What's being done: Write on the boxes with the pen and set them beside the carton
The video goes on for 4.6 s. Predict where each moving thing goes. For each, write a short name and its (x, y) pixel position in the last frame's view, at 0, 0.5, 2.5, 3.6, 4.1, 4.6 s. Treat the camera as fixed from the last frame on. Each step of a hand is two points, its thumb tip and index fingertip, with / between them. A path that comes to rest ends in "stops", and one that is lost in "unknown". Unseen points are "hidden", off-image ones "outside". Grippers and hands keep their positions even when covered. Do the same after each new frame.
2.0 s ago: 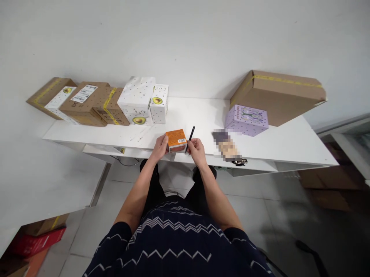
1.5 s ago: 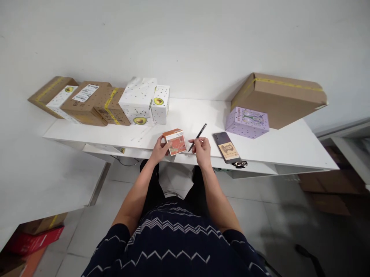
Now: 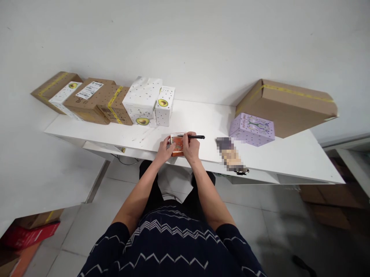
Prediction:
black pen: (191, 136) (206, 133) (194, 141) stops
smartphone with picture case: (230, 154) (230, 154) (180, 161) (184, 159) (215, 148) (216, 151)
right hand: (185, 133)/(185, 137) (199, 133)/(200, 136) (191, 154)/(168, 154) (195, 153)/(177, 150) (211, 151)/(218, 144) (175, 155)/(184, 139)

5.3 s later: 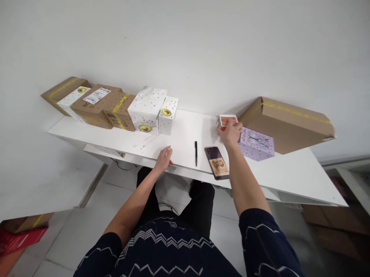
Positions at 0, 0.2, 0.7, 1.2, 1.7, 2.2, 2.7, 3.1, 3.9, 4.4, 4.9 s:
black pen: (196, 153) (196, 153) (196, 153) (196, 153) (196, 153) (198, 155) (201, 164) (205, 167) (199, 164) (197, 166) (196, 168)
white avocado Super Meal box: (168, 115) (168, 115) (169, 112) (179, 131) (173, 146) (173, 147) (169, 144) (179, 151) (178, 152) (179, 155) (180, 151)
left hand: (172, 148)/(171, 146) (172, 148)/(171, 146) (172, 150)/(170, 147) (162, 150)/(160, 147) (160, 151)/(160, 149) (160, 152)/(160, 155) (169, 160)/(157, 144) (188, 177)/(188, 166) (159, 154)/(161, 152) (163, 165)/(159, 152) (166, 164)/(159, 145)
right hand: (218, 129)/(229, 120) (219, 124)/(230, 115) (161, 124)/(165, 114) (185, 136)/(193, 132) (195, 153)/(197, 151) (196, 156)/(195, 155) (196, 161)/(199, 161) (202, 159)/(195, 163) (191, 161)/(192, 163) (186, 174)/(188, 157) (186, 169)/(188, 163)

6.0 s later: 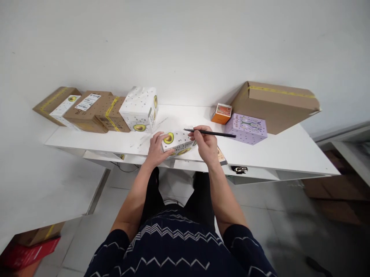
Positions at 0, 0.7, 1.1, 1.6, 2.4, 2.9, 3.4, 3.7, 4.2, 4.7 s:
black pen: (210, 132) (193, 132) (199, 130) (197, 149) (197, 154) stops
smartphone with picture case: (220, 155) (220, 155) (220, 155) (220, 155) (213, 147) (186, 173) hidden hidden hidden (217, 150)
right hand: (195, 131)/(194, 130) (181, 134)/(181, 137) (187, 131)/(187, 135) (195, 150)/(198, 153) (210, 151)/(220, 145) (199, 163)/(178, 163) (193, 151)/(170, 151) (192, 150)/(171, 149) (194, 151)/(175, 148) (216, 153)/(218, 149)

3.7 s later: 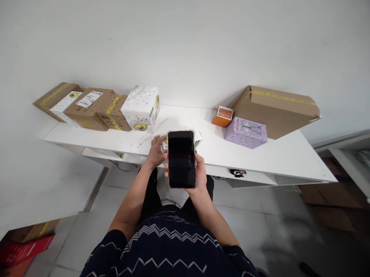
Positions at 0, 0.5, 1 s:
right hand: (193, 152)/(173, 150) (195, 152)/(176, 148) (217, 155)/(218, 151)

